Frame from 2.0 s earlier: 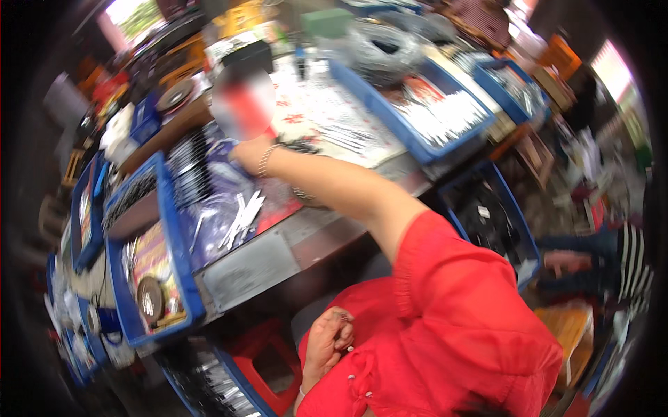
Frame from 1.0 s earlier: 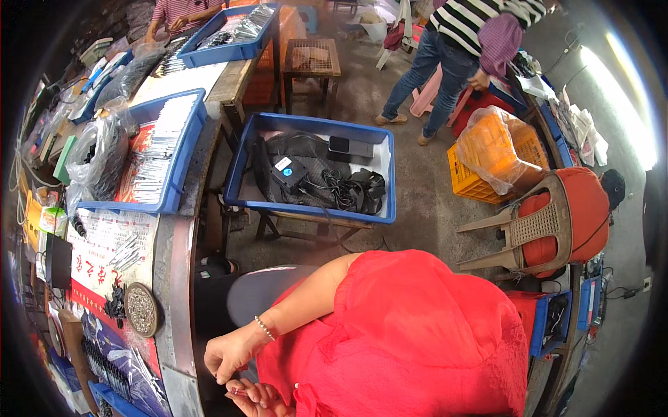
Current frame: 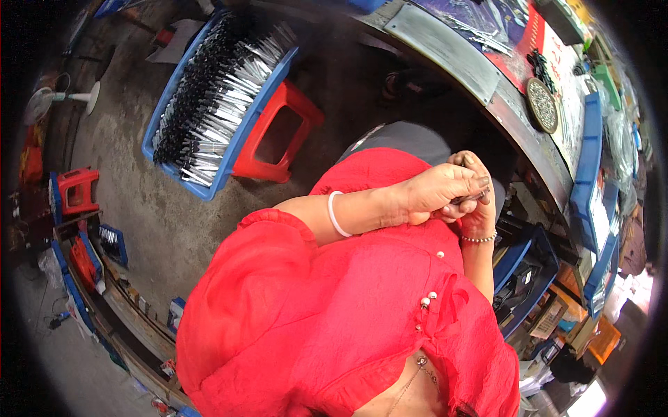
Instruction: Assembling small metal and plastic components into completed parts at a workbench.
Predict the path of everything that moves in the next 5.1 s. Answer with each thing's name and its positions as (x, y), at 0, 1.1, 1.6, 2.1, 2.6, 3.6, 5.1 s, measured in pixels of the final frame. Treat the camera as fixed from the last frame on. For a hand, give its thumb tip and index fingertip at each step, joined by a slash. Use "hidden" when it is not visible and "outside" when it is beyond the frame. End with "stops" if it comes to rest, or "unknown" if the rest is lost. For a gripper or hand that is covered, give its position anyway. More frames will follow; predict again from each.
slim silver metal channel strip: (475, 196) (485, 181) (481, 195) (477, 178) (474, 156) (450, 154) (461, 163)
left hand: (482, 179)/(482, 200) (487, 163)/(487, 186) (491, 174)/(489, 198) (491, 162)/(486, 184) (481, 142)/(481, 163) (458, 137)/(453, 154) (470, 145)/(465, 166)
right hand: (470, 159)/(459, 164) (486, 159)/(476, 161) (491, 171)/(479, 152) (474, 143)/(463, 133) (470, 124)/(458, 121) (435, 122)/(424, 128) (420, 119)/(422, 121)

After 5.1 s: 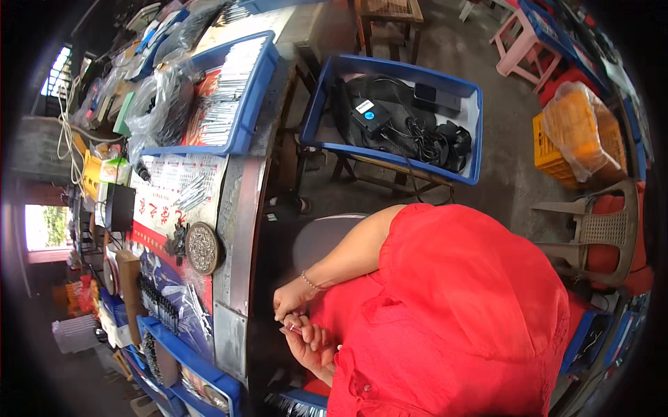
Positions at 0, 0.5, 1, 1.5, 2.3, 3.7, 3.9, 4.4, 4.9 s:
slim silver metal channel strip: (295, 329) (313, 302) hidden hidden (297, 318) hidden hidden hidden (278, 366)
left hand: (279, 328)/(295, 325) (292, 291)/(309, 293) (308, 252)/(326, 258) (314, 246)/(332, 252) (283, 319)/(304, 317) (271, 350)/(294, 346) (266, 340)/(290, 337) (267, 338)/(292, 335) (272, 369)/(283, 361)
right hand: (285, 325)/(286, 321) (254, 344)/(261, 345) (234, 340)/(238, 335) (237, 333)/(237, 322) (272, 302)/(276, 300) (270, 221)/(270, 222) (268, 224)/(269, 224) (273, 245)/(275, 243) (258, 328)/(270, 325)

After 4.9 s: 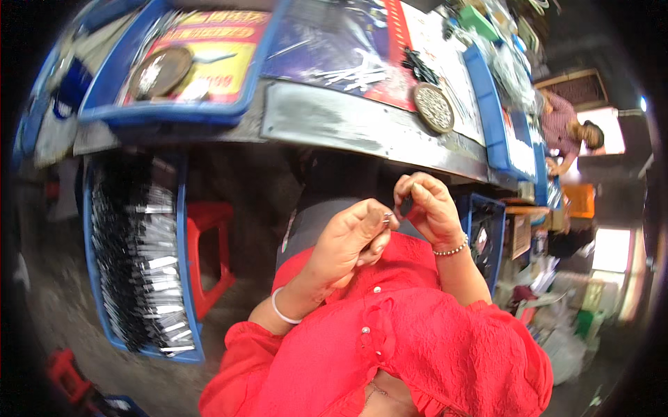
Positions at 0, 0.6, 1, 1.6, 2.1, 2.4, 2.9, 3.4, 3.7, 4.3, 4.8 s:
slim silver metal channel strip: (385, 220) (406, 215) (406, 215) (386, 217) (395, 209) (411, 214) (406, 218) (414, 197) (428, 175) (428, 169) (428, 177)
black plastic end piece: (406, 205) (411, 195) (413, 197) (403, 203) (407, 196) (417, 200) (413, 203) (422, 182) (435, 160) (436, 157) (436, 164)
left hand: (380, 213)/(395, 228) (400, 199)/(411, 214) (400, 199)/(410, 212) (379, 190)/(393, 206) (387, 183)/(402, 198) (402, 192)/(419, 206) (402, 197)/(414, 211) (408, 177)/(420, 193) (425, 153)/(432, 171) (425, 149)/(434, 165) (421, 157)/(433, 172)
right hand: (418, 187)/(405, 196) (422, 176)/(410, 184) (421, 177)/(410, 180) (424, 186)/(413, 194) (423, 178)/(411, 184) (424, 183)/(417, 190) (421, 184)/(411, 192) (432, 163)/(424, 171) (445, 139)/(430, 148) (443, 138)/(435, 144) (444, 145)/(437, 152)

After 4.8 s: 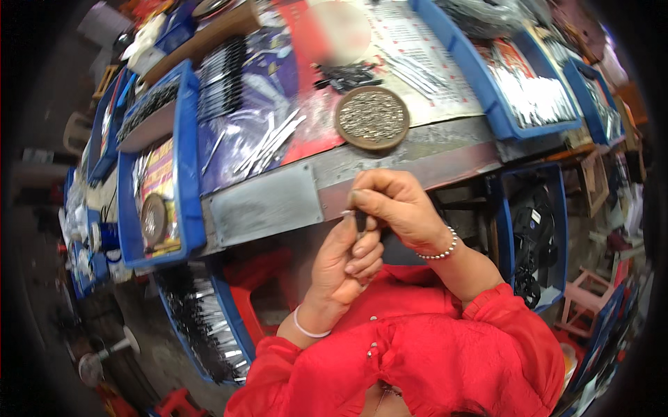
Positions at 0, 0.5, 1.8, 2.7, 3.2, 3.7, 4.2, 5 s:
slim silver metal channel strip: (359, 237) (350, 235) (324, 242) (345, 250) (355, 252) (352, 251) (349, 250) (353, 244)
black plastic end piece: (361, 220) (352, 215) (325, 225) (347, 234) (359, 235) (355, 235) (353, 233) (353, 227)
left hand: (342, 217)/(368, 225) (334, 212)/(361, 219) (311, 223)/(332, 231) (333, 231)/(352, 241) (343, 233)/(364, 242) (341, 232)/(361, 242) (338, 230)/(358, 240) (341, 230)/(363, 232)
right hand: (357, 194)/(355, 205) (350, 188)/(344, 192) (373, 157)/(370, 137) (373, 118)/(372, 113) (384, 108)/(385, 103) (375, 111)/(376, 107) (373, 106)/(377, 105) (375, 183)/(378, 186)

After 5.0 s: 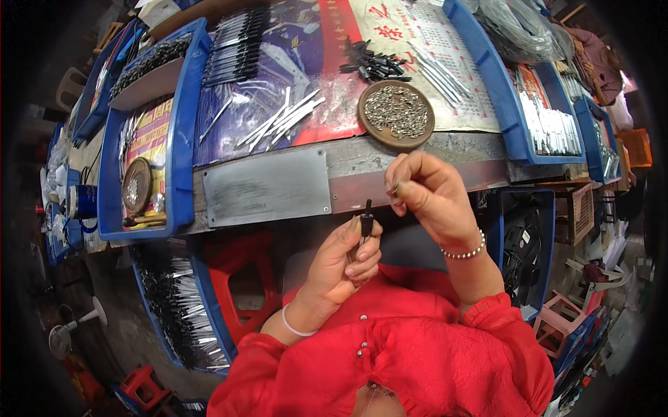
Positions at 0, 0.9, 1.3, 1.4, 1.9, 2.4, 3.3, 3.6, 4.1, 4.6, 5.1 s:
slim silver metal channel strip: (363, 241) (354, 243) (365, 253) (364, 256) hidden hidden (356, 258) (347, 256) (357, 253) hidden hidden
black plastic end piece: (366, 223) (357, 214) (367, 235) (367, 239) (369, 223) (365, 220) (357, 243) (349, 238) (358, 238) (345, 241) (372, 245)
tiny silver rivet: (395, 191) (354, 221) hidden hidden hidden hidden hidden hidden hidden hidden hidden
tiny silver rivet: hidden hidden hidden hidden hidden hidden hidden hidden hidden (361, 229) (383, 236)
left hand: (353, 225)/(376, 230) (346, 223)/(358, 231) (356, 240)/(375, 241) (355, 241)/(373, 246) (354, 236)/(370, 242) (350, 237)/(366, 241) (342, 237)/(362, 247) (335, 231)/(356, 241) (345, 228)/(366, 239) (325, 229)/(357, 236) (351, 232)/(379, 251)
right hand: (403, 182)/(404, 185) (366, 226)/(371, 221) (368, 245)/(360, 229) (365, 249)/(356, 236) (364, 237)/(358, 233) (361, 236)/(354, 235) (413, 132)/(414, 121) (400, 125)/(399, 117) (407, 109)/(407, 105) (377, 241)/(377, 234) (400, 241)/(401, 244)

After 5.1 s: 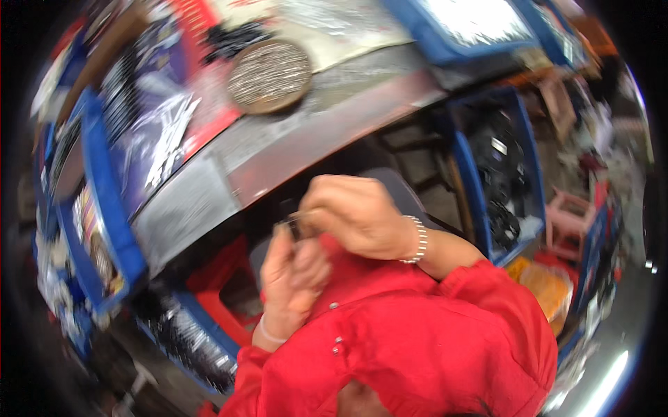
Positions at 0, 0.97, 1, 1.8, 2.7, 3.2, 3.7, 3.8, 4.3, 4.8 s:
slim silver metal channel strip: hidden hidden hidden (308, 252) (299, 260) (228, 232) (113, 107) (114, 111) (111, 104) hidden
black plastic end piece: (294, 228) (291, 237) (295, 243) (305, 226) hidden hidden (126, 92) (126, 96) hidden hidden
left hand: (270, 223)/(303, 233) (277, 247)/(302, 229) (278, 251)/(306, 229) (291, 225)/(313, 235) (294, 227)/(306, 221) (219, 223)/(242, 198) (181, 371)/(174, 368) (151, 396)/(126, 372) (157, 378)/(136, 358) outside
right hand: (311, 217)/(315, 219) (294, 245)/(298, 232) (296, 249)/(297, 236) (301, 222)/(306, 228) (324, 237)/(299, 227) (249, 200)/(236, 184) (131, 85)/(131, 79) (129, 89)/(129, 83) (126, 91)/(122, 87) (166, 87)/(162, 84)

